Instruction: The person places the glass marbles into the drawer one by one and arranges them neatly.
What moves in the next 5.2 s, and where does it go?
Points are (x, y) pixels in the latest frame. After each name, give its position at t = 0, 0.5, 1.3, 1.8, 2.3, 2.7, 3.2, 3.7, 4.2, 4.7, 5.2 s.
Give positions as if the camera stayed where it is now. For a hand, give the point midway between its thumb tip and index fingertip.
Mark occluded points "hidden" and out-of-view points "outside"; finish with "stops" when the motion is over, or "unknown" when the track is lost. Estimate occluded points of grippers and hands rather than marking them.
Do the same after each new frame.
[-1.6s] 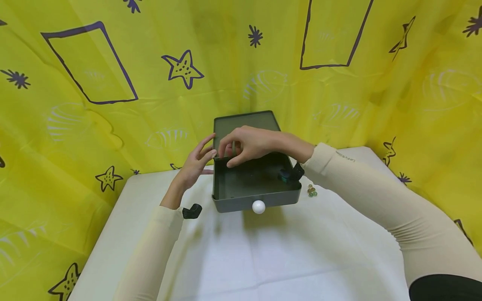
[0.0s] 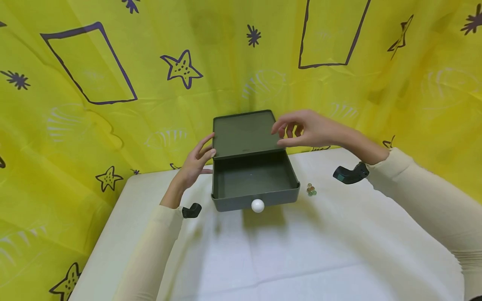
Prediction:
green glass marble: (314, 192) (314, 192) (314, 192) (314, 192) (314, 192) (314, 192) (314, 191) (314, 192) (315, 192) (314, 192) (315, 183)
right hand: (280, 141) (292, 146) (307, 162) (313, 177) (315, 187) (317, 192) (319, 194) (319, 194) (320, 194) (320, 194) (320, 183)

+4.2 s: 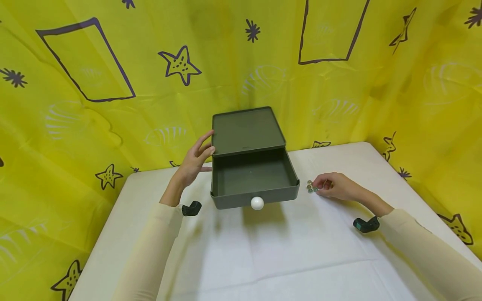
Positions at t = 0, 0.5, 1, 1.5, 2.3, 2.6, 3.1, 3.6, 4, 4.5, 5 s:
green glass marble: (315, 190) (314, 189) (315, 180) (314, 152) (309, 131) (301, 130) (280, 132) (258, 136) (240, 144) (227, 154) (223, 159)
right hand: (320, 192) (320, 191) (321, 181) (319, 154) (315, 134) (308, 134) (288, 135) (267, 141) (251, 146) (239, 157) (234, 162)

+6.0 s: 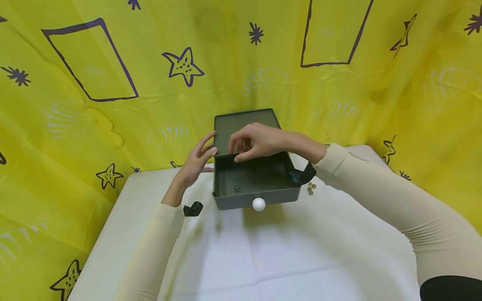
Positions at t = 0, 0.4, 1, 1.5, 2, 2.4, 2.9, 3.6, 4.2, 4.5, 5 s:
right hand: (238, 158) (244, 153) (264, 141) (285, 135) (304, 134) (316, 138) (317, 149) (316, 171) (315, 185) stops

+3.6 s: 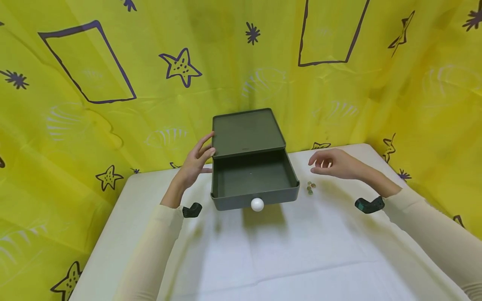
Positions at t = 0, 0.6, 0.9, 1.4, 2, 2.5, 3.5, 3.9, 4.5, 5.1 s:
amber glass marble: (313, 185) (313, 185) (313, 185) (314, 185) (313, 184) (314, 184) (317, 182) (319, 174) (320, 153) (321, 125)
right hand: (315, 170) (314, 184) (315, 186) (317, 186) (318, 187) (318, 188) (321, 184) (323, 176) (324, 157) (324, 130)

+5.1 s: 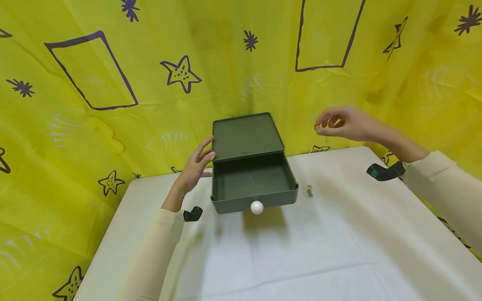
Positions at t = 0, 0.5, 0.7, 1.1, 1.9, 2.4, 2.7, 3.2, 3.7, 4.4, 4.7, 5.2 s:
amber glass marble: (317, 128) (314, 124) (308, 124) (290, 128) (252, 140) (229, 153) (222, 159) (221, 159) (221, 160) (221, 161) (228, 189) (228, 189)
right hand: (322, 132) (319, 128) (312, 128) (296, 131) (258, 144) (236, 157) (229, 163) (227, 164) (228, 164) (228, 164) (228, 161) (243, 151)

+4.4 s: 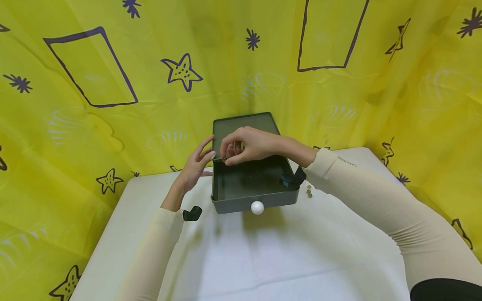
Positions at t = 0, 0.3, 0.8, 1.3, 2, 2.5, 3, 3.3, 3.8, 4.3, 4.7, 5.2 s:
amber glass marble: (224, 161) (231, 189) (231, 189) hidden hidden hidden hidden hidden hidden hidden hidden hidden
right hand: (229, 163) (230, 161) (244, 150) (274, 140) (305, 146) (311, 154) (311, 164) (310, 170) (311, 180) (312, 186) (313, 188) (314, 189)

